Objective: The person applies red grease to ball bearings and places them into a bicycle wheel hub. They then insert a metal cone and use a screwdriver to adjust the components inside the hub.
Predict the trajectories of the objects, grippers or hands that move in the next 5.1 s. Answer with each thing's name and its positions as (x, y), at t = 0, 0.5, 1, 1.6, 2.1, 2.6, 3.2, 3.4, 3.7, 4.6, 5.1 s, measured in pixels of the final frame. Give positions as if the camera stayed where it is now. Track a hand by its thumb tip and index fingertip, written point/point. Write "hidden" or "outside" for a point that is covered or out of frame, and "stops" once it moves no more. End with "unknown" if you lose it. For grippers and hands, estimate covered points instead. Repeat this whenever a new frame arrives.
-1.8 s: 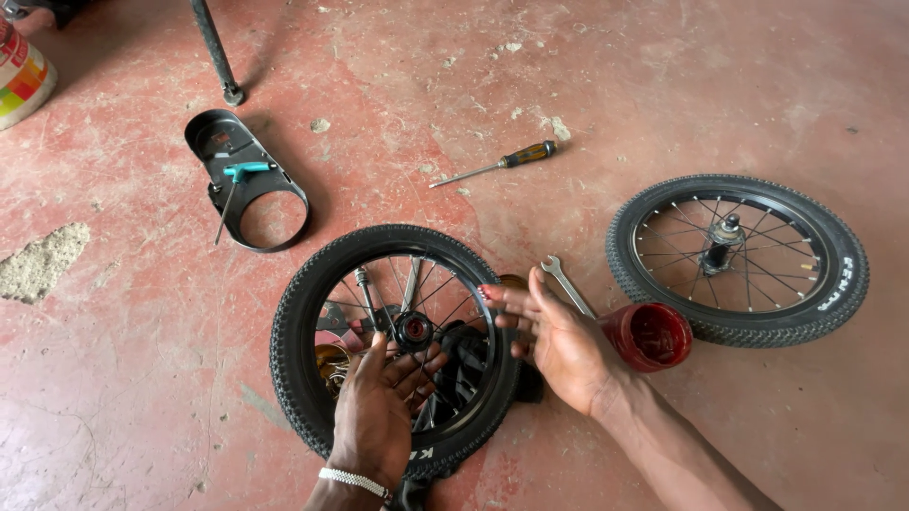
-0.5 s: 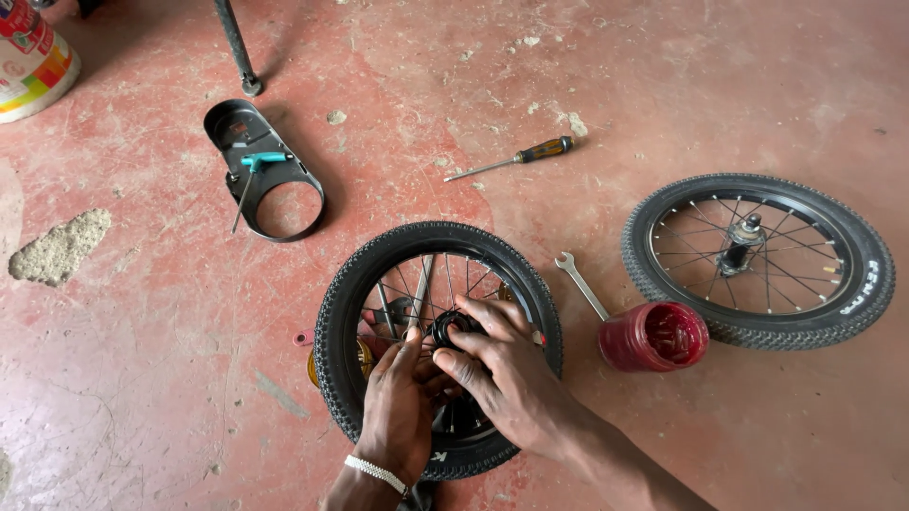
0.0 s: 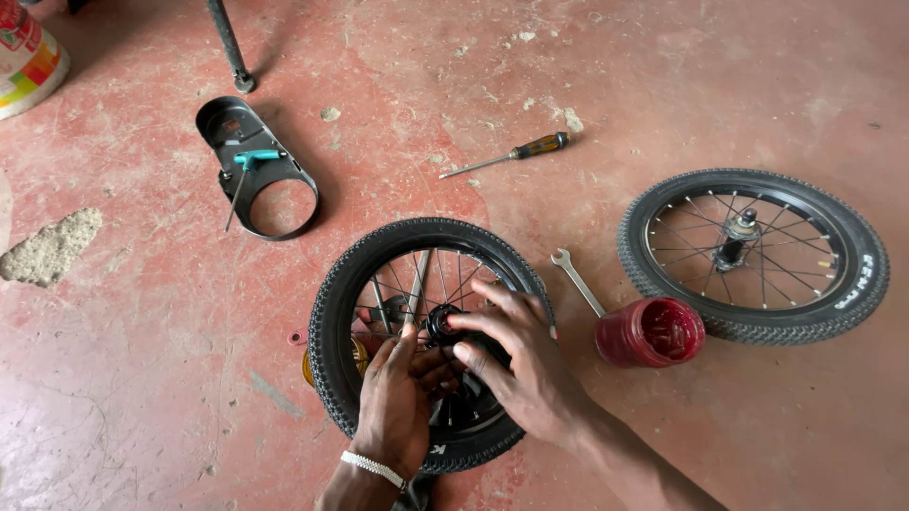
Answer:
small black bicycle wheel with open hub: (432, 342) (430, 338) (432, 336) (436, 337) (449, 331) (452, 331) (386, 309) (362, 310) (361, 316) (376, 320) (393, 324)
left hand: (404, 329)/(426, 337) (404, 323)/(426, 330) (403, 323)/(426, 327) (410, 326)/(428, 328) (422, 321)/(439, 325) (432, 324)/(450, 327) (371, 309)/(386, 309) (354, 312)/(367, 305) (355, 319)/(363, 314) (373, 322)/(371, 318) (387, 325)/(391, 319)
right hand: (460, 355)/(452, 327) (469, 361)/(451, 321) (465, 356)/(453, 319) (460, 362)/(444, 321) (530, 355)/(556, 306) (605, 353)/(622, 338) (547, 331)/(556, 291) (535, 334)/(525, 299) (540, 336)/(523, 306) (532, 317)/(526, 296) (513, 309)/(506, 306)

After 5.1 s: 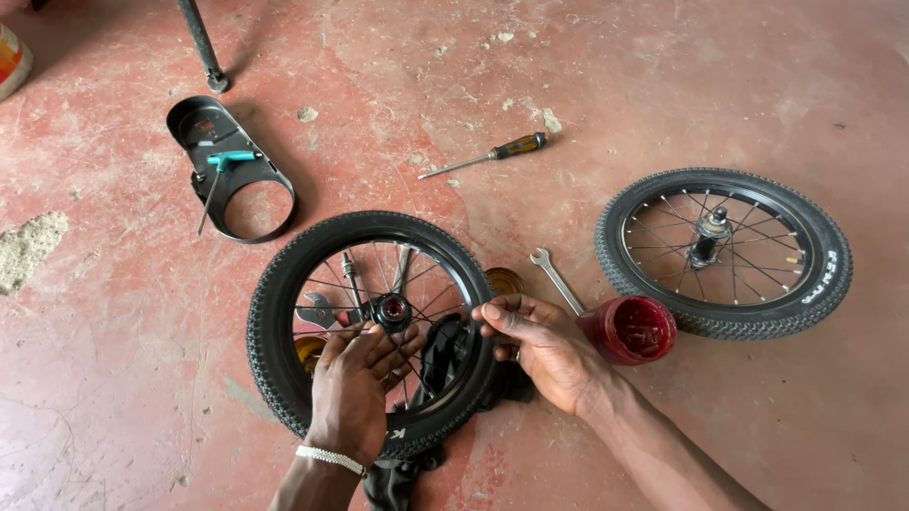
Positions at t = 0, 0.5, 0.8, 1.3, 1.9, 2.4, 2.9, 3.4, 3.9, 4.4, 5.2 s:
small black bicycle wheel with open hub: (375, 331) (416, 350) (432, 356) (442, 372) (440, 379) (433, 368) (435, 371) (429, 355) (395, 330) (340, 319) (367, 324)
left hand: (368, 331)/(372, 325) (401, 327)/(414, 323) (413, 340)/(420, 320) (422, 350)/(430, 332) (424, 357)/(435, 346) (418, 348)/(428, 335) (418, 355)/(427, 338) (420, 354)/(422, 329) (391, 342)/(392, 304) (342, 332)/(337, 295) (359, 332)/(369, 304)
right hand: (495, 313)/(488, 310) (519, 277)/(485, 308) (495, 283)/(468, 332) (466, 310)/(469, 348) (453, 370)/(468, 363) (498, 309)/(465, 337) (476, 348)/(459, 348) (501, 324)/(464, 312) (538, 319)/(529, 293) (506, 333)/(497, 297) (502, 311)/(491, 282)

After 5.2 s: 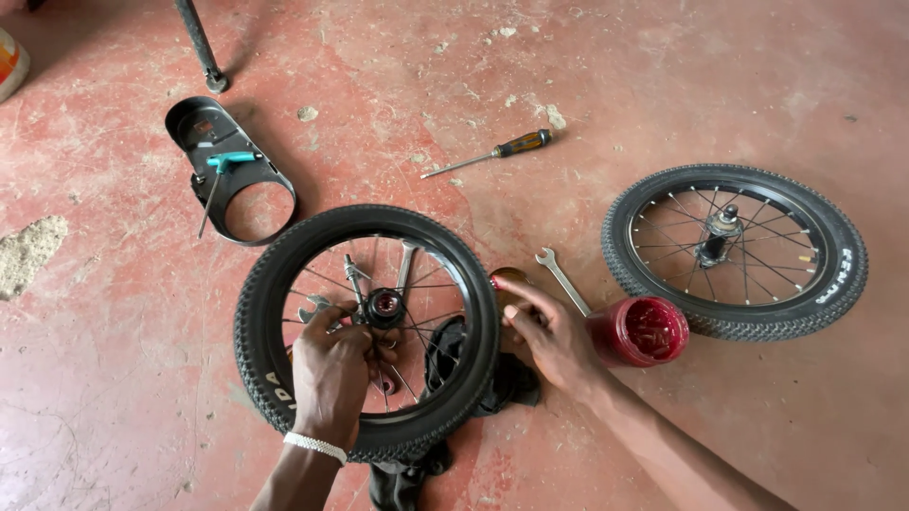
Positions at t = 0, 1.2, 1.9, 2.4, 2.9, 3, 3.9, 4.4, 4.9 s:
small black bicycle wheel with open hub: (368, 328) (415, 356) (419, 354) (421, 349) (421, 344) (422, 343) (423, 332) (426, 331) (386, 325)
left hand: (361, 336)/(370, 307) (406, 341)/(421, 334) (404, 333)/(419, 324) (407, 331)/(418, 326) (408, 331)/(419, 316) (406, 333)/(419, 320) (414, 335)/(421, 304) (414, 334)/(421, 305) (379, 332)/(387, 301)
right hand: (507, 312)/(495, 283) (479, 359)/(454, 316) (475, 371)/(450, 317) (497, 366)/(462, 316) (492, 353)/(462, 311) (490, 351)/(455, 311) (467, 333)/(451, 312) (464, 345)/(441, 311) (533, 300)/(522, 272)

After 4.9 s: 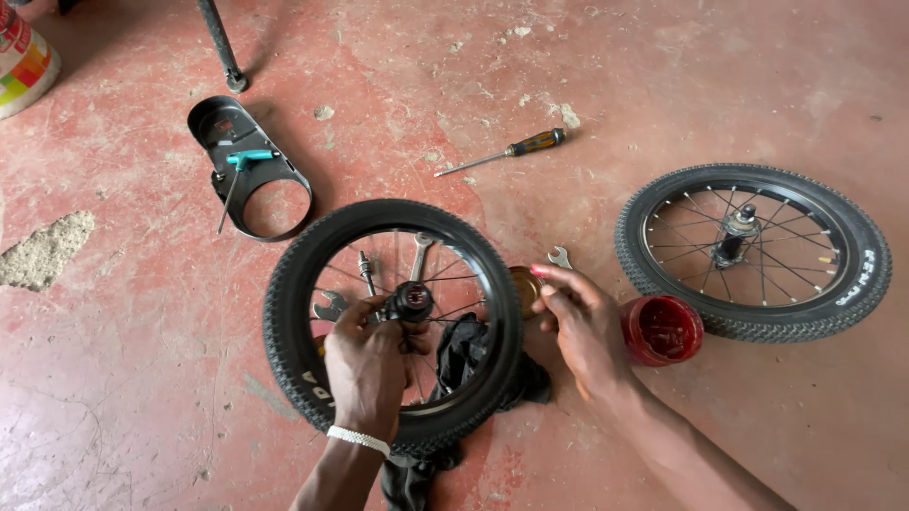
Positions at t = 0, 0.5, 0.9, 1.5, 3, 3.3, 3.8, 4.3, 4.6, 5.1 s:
small black bicycle wheel with open hub: (395, 322) (361, 323) (365, 328) (370, 329) (392, 339) (416, 345) (428, 353) (428, 354) (425, 351) (434, 349)
left hand: (388, 329)/(396, 299) (356, 325)/(358, 300) (360, 325)/(361, 301) (361, 327)/(363, 304) (383, 337)/(393, 313) (400, 337)/(413, 316) (415, 344)/(423, 326) (416, 350)/(422, 325) (415, 349)/(421, 323) (421, 348)/(427, 320)
right hand: (541, 300)/(531, 272) (538, 317)/(520, 285) (538, 313)/(524, 285) (534, 303)/(520, 277) (505, 298)/(495, 275) (464, 327)/(440, 300) (449, 352)/(436, 312) (443, 354)/(433, 317) (452, 345)/(440, 321) (455, 350)/(438, 313)

